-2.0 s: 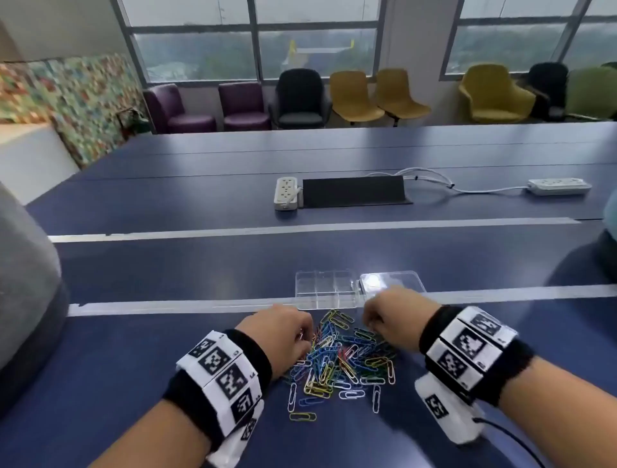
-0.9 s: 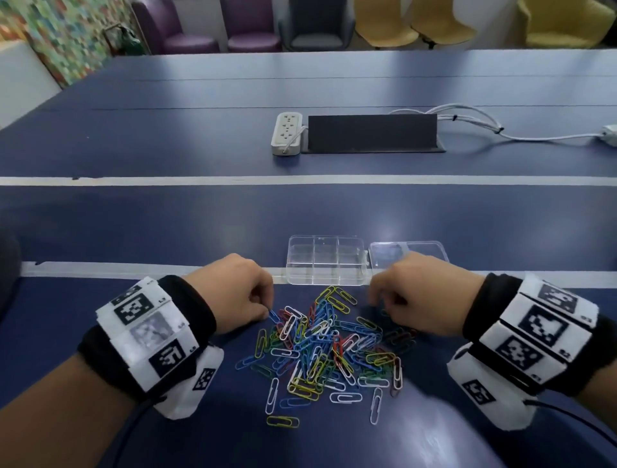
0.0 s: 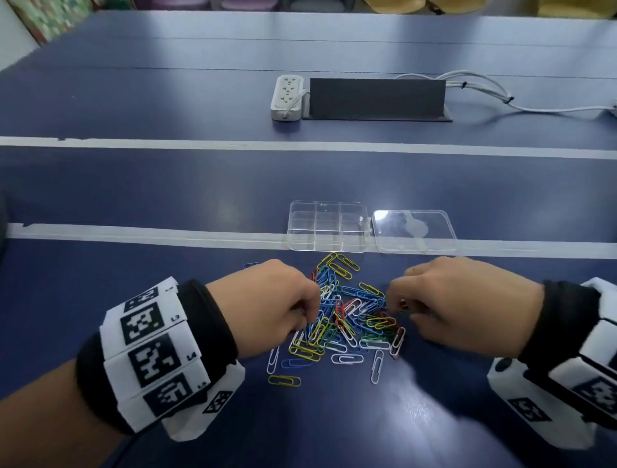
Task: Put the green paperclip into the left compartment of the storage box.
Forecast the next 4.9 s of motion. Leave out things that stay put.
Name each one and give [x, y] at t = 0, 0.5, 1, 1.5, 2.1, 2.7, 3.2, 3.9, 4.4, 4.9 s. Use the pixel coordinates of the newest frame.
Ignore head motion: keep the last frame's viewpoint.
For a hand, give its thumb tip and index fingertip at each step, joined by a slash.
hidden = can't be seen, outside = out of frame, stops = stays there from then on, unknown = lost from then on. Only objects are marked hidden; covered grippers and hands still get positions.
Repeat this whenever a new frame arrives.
bunch of green paperclips: hidden hidden hidden hidden [302, 218] [301, 231] hidden hidden hidden [304, 238]
left hand: [308, 312]/[316, 320] [342, 332]/[335, 323] [331, 313]/[330, 323] [307, 206]/[323, 209] [294, 233]/[304, 202] [287, 228]/[301, 198] [318, 273]/[310, 273] [339, 275]/[318, 273] [325, 277]/[316, 270] [296, 274]/[283, 270]
right hand: [405, 308]/[378, 307] [370, 331]/[363, 331] [372, 330]/[372, 330] [359, 269]/[337, 263] [303, 215]/[294, 200] [311, 205]/[281, 203] [382, 280]/[370, 281] [400, 283]/[377, 283] [392, 310]/[370, 318] [396, 293]/[378, 297]

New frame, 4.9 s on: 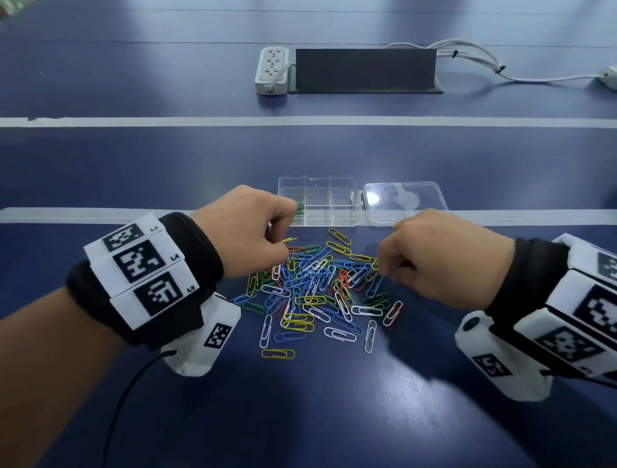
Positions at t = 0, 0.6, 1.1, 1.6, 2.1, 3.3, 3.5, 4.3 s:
bunch of green paperclips: hidden hidden hidden hidden hidden [344, 220] [309, 202] [290, 195]
left hand: [285, 247]/[272, 243] [322, 246]/[314, 247] [305, 237]/[320, 234] [334, 281]/[325, 281] [336, 305]/[334, 294] [289, 189]/[305, 189] [286, 193]/[316, 168] [281, 200]/[296, 154]
right hand: [388, 264]/[370, 269] [372, 253]/[362, 257] [378, 248]/[367, 258] [374, 284]/[363, 291] [370, 296]/[365, 296] [354, 219]/[327, 221] [317, 193]/[298, 196] [297, 180]/[286, 175]

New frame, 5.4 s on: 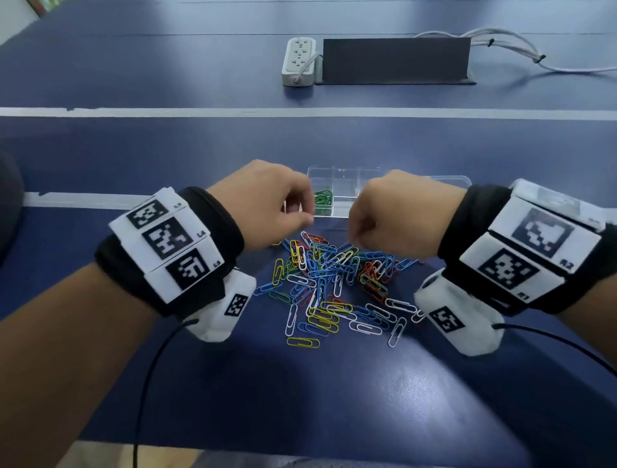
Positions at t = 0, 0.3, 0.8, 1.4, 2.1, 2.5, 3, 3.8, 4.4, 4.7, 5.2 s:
left hand: [313, 215]/[313, 216] [296, 265]/[295, 256] [286, 258]/[289, 249] [274, 260]/[272, 262] [282, 284]/[292, 283] [290, 300]/[284, 298] [313, 189]/[323, 188] [304, 187]/[327, 152] [319, 188]/[342, 151] [315, 180]/[340, 157] [318, 253]/[324, 246]
right hand: [358, 231]/[348, 241] [374, 256]/[367, 259] [377, 243]/[378, 256] [339, 256]/[345, 268] [351, 251]/[313, 273] [326, 276]/[327, 278] [348, 217]/[332, 218] [328, 168]/[311, 162] [355, 162]/[320, 163] [390, 162]/[350, 172] [398, 247]/[388, 264]

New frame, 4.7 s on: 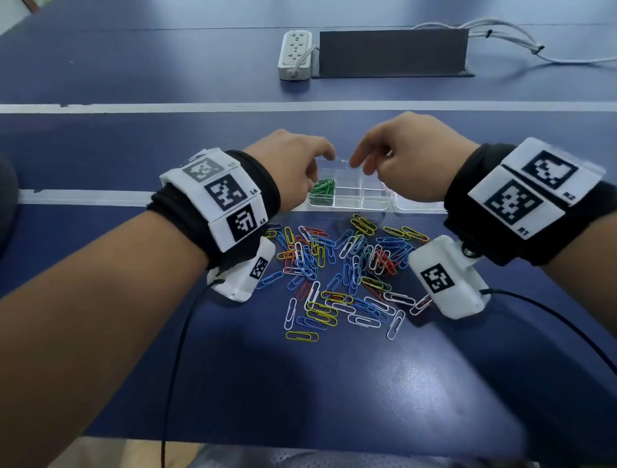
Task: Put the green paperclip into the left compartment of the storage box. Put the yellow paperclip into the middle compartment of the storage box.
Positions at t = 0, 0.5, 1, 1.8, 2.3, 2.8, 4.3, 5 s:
left hand: [312, 175]/[337, 152] [316, 248]/[322, 241] [308, 248]/[309, 245] [324, 260]/[324, 250] [308, 258]/[317, 247] [303, 252]/[300, 257] [333, 168]/[332, 170] [333, 256]/[338, 242]
right hand: [387, 156]/[347, 167] [395, 241]/[386, 258] [392, 233]/[386, 247] [367, 252]/[374, 257] [373, 257]/[366, 257] [373, 251]/[385, 252] [363, 179]/[347, 177] [361, 217]/[362, 210]

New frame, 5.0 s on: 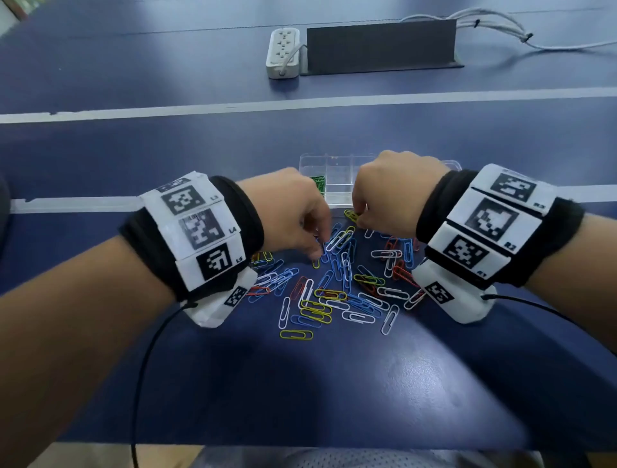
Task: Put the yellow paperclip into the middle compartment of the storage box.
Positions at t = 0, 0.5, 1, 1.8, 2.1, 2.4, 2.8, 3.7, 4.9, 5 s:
bunch of yellow paperclips: hidden hidden hidden hidden hidden hidden [337, 226] [337, 206] [338, 192] [338, 192]
bunch of yellow paperclips: [354, 216] [365, 204] hidden hidden [413, 206] [405, 210] [404, 215] [402, 208] [384, 229] [382, 231]
left hand: [327, 252]/[332, 238] [316, 239]/[323, 242] [355, 225]/[340, 220] [350, 233]/[339, 222] [345, 216]/[337, 224] [340, 212]/[333, 222] [343, 214]/[338, 224] [334, 206]/[337, 209] [339, 168]/[356, 166] [333, 172]/[346, 169]
right hand: [354, 212]/[355, 206] [369, 208]/[341, 206] [353, 216]/[354, 221] [402, 224]/[396, 223] [408, 218]/[388, 220] [407, 206]/[383, 219] [394, 226]/[389, 231] [390, 226]/[385, 229] [390, 223]/[371, 229] [392, 221]/[371, 230]

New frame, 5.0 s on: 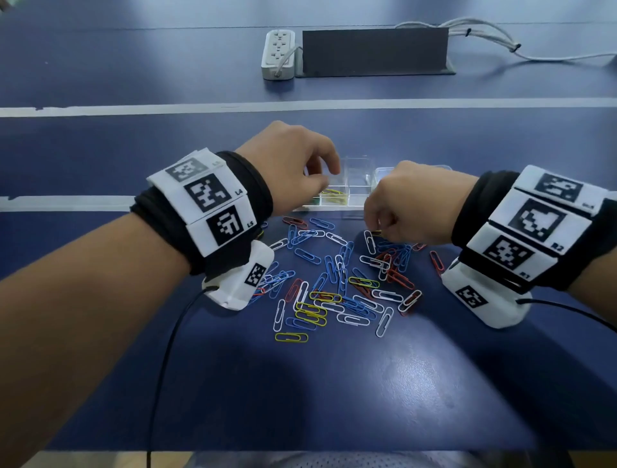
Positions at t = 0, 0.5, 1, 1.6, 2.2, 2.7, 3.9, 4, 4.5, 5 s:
bunch of yellow paperclips: [376, 233] [355, 207] [335, 182] [331, 191] stops
bunch of yellow paperclips: [311, 314] [311, 314] [311, 314] [311, 314] [311, 314] [311, 314] [311, 314] [307, 313] [316, 310] [333, 183]
left hand: [328, 174]/[341, 171] [311, 213]/[316, 209] [320, 268]/[321, 260] [319, 264]/[321, 256] [335, 207]/[329, 169] [336, 204]/[331, 177] [289, 301]/[296, 299] [275, 309]/[291, 313] [305, 328]/[295, 326] [295, 287]/[284, 298]
right hand: [386, 223]/[365, 231] [378, 200]/[363, 211] [327, 165]/[325, 169] [354, 148]/[337, 165] [354, 189]/[364, 180] [333, 169]/[346, 176] [323, 288]/[307, 302] [310, 299]/[310, 301] [311, 310]/[339, 309] [334, 181]/[340, 176]

